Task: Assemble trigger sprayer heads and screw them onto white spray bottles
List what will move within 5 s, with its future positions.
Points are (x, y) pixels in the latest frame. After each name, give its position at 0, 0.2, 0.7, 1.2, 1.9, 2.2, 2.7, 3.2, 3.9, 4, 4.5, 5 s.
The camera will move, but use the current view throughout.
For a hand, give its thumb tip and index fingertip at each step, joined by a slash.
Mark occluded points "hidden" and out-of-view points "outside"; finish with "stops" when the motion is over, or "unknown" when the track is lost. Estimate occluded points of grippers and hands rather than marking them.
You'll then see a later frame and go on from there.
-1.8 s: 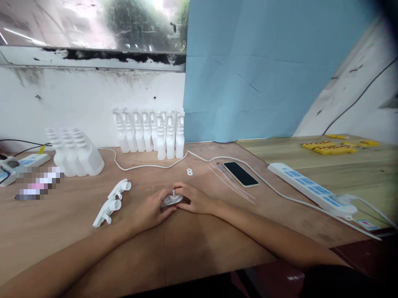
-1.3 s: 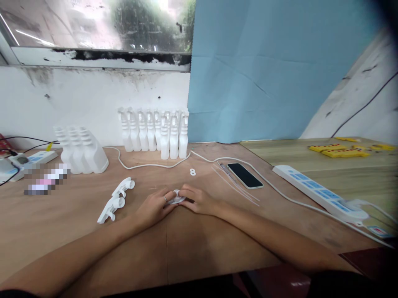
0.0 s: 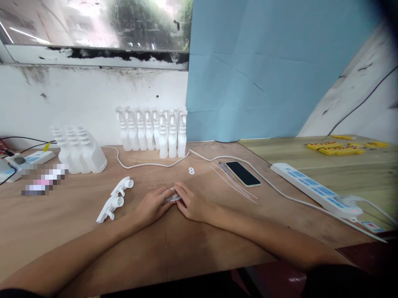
white trigger sprayer head: (174, 197) (174, 198) (175, 196) (175, 196) (175, 198) (176, 199) (175, 199) (175, 199) (187, 198) (191, 189) (207, 154) (245, 86)
white plastic bottle: (95, 155) (95, 155) (95, 155) (95, 155) (95, 155) (95, 155) (95, 155) (95, 155) (95, 155) (95, 155) (101, 152) (130, 154)
thin translucent dip tube: hidden hidden hidden hidden (195, 152) (189, 156) (181, 166) (179, 165) (190, 175) (189, 174) (184, 169) (200, 116)
left hand: (175, 202)/(178, 195) (175, 202)/(178, 193) (174, 201)/(177, 192) (174, 201)/(175, 191) (174, 201)/(178, 195) (175, 204)/(181, 193) (176, 204)/(180, 194) (178, 202)/(177, 190) (118, 129)/(110, 122) (105, 129)/(96, 125) (107, 135)/(96, 129) (141, 147)/(141, 139)
right hand: (178, 200)/(171, 192) (178, 203)/(169, 188) (189, 182)/(185, 180) (221, 173)/(216, 171) (186, 176)/(182, 179) (180, 184)/(179, 190) (176, 190)/(178, 194) (177, 191)/(177, 193) (195, 205)/(187, 197) (195, 195)/(192, 186) (204, 163)/(208, 149) (239, 103)/(237, 86)

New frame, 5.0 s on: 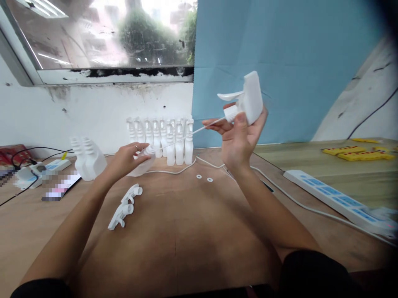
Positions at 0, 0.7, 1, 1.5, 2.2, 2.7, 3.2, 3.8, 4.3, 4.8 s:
white trigger sprayer head: (249, 99) (182, 140) (175, 147) (170, 150) (167, 154) stops
white plastic bottle: (142, 163) (166, 181) (174, 192) (173, 194) (170, 198) (173, 201) (174, 202) (173, 202) stops
left hand: (150, 155)/(150, 147) (173, 168)/(173, 156) (175, 169)/(171, 154) (162, 154)/(165, 144) (159, 152)/(161, 145) (160, 154)/(163, 147) stops
right hand: (244, 114)/(241, 98) (183, 151)/(186, 141) (177, 158)/(180, 151) (172, 161)/(169, 155) (169, 165)/(166, 156) (167, 168)/(164, 163) (166, 169)/(164, 166) (169, 166)/(165, 166) (172, 165)/(167, 162) (172, 165)/(167, 166)

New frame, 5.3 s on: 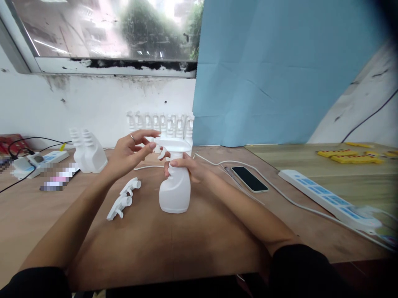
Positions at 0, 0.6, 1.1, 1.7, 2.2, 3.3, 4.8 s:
white trigger sprayer head: (173, 146) (179, 147) (182, 136) (154, 117) (161, 120) stops
white trigger sprayer head: (131, 186) (131, 186) (131, 186) (131, 186) (131, 186) (184, 191) (183, 196)
white plastic bottle: (175, 190) (177, 192) (172, 180) (155, 145) (160, 146) (162, 148) (162, 148)
small white ring gasket: hidden hidden hidden (197, 172) (193, 178) (192, 188) (181, 190)
left hand: (156, 145)/(159, 136) (159, 169)/(161, 170) (163, 183)/(166, 177) (158, 149)/(151, 149) (167, 150)/(157, 149) (178, 195)/(186, 188) (179, 200)/(180, 195)
right hand: (170, 163)/(163, 160) (168, 167)/(164, 165) (174, 151)/(168, 145) (199, 179)/(195, 172) (197, 181)/(190, 180) (191, 187)/(192, 187) (184, 198)/(179, 195)

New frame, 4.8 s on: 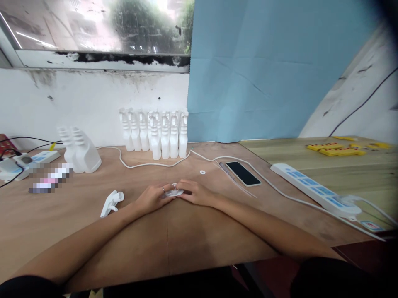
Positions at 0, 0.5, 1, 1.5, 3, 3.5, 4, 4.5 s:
white trigger sprayer head: (174, 192) (174, 192) (174, 191) (175, 191) (175, 192) (177, 193) (176, 191) (191, 201)
thin translucent dip tube: hidden hidden (219, 171) (215, 166) (179, 164) (173, 167) (169, 168) (186, 167)
left hand: (174, 196)/(175, 192) (173, 197)/(176, 188) (173, 197)/(175, 188) (174, 198)/(176, 184) (174, 197)/(176, 187) (174, 197)/(177, 188) (178, 195)/(175, 180) (116, 127)/(112, 126)
right hand: (178, 195)/(174, 191) (199, 170)/(199, 172) (219, 169)/(218, 168) (220, 166)/(217, 164) (176, 182)/(181, 188) (182, 179)/(183, 183) (189, 184)/(180, 182) (187, 197)/(180, 187)

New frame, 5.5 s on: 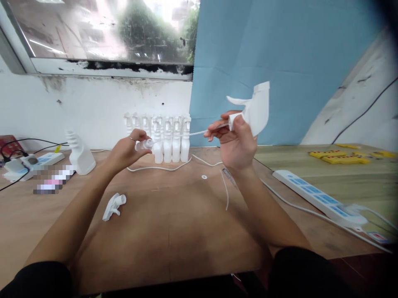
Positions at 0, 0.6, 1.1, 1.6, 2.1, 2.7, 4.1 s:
white trigger sprayer head: (255, 109) (239, 113) (173, 148) (170, 143) (171, 143) (171, 145) (171, 146)
white plastic bottle: (143, 147) (152, 153) (175, 184) (174, 185) (173, 185) stops
thin translucent dip tube: (202, 132) (195, 137) hidden hidden hidden hidden hidden
left hand: (150, 151)/(144, 138) (159, 157)/(152, 142) (181, 172)/(164, 129) (177, 166)/(162, 138) (177, 166)/(162, 139) stops
right hand: (237, 115)/(220, 118) (221, 122)/(214, 121) (173, 162)/(174, 153) (170, 158)/(169, 149) (173, 157)/(173, 148) (173, 156)/(175, 148) (174, 157)/(171, 153)

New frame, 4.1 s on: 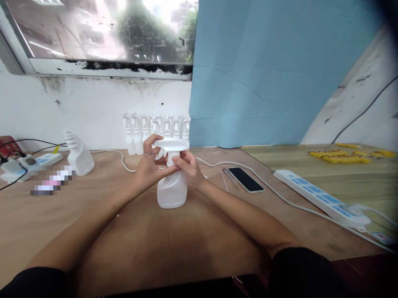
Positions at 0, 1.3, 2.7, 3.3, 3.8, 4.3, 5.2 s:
white trigger sprayer head: (172, 146) (177, 142) (118, 107) (146, 123) stops
white trigger sprayer head: (117, 208) (117, 208) (117, 208) (117, 208) (117, 208) (143, 202) (174, 192)
white plastic bottle: (172, 188) (174, 183) (135, 142) (148, 150) stops
small white ring gasket: hidden hidden (205, 176) (203, 176) (204, 176) (202, 175) (177, 187)
left hand: (178, 168)/(163, 140) (165, 194)/(169, 183) (135, 146)/(128, 146) (152, 151)/(144, 151) (152, 152)/(145, 149) (148, 206)/(155, 192) (176, 194)/(178, 184)
right hand: (174, 156)/(171, 152) (170, 161)/(167, 157) (201, 177)/(196, 171) (206, 176)/(203, 179) (206, 176)/(203, 178) (204, 176)/(202, 179) (181, 198)/(176, 189)

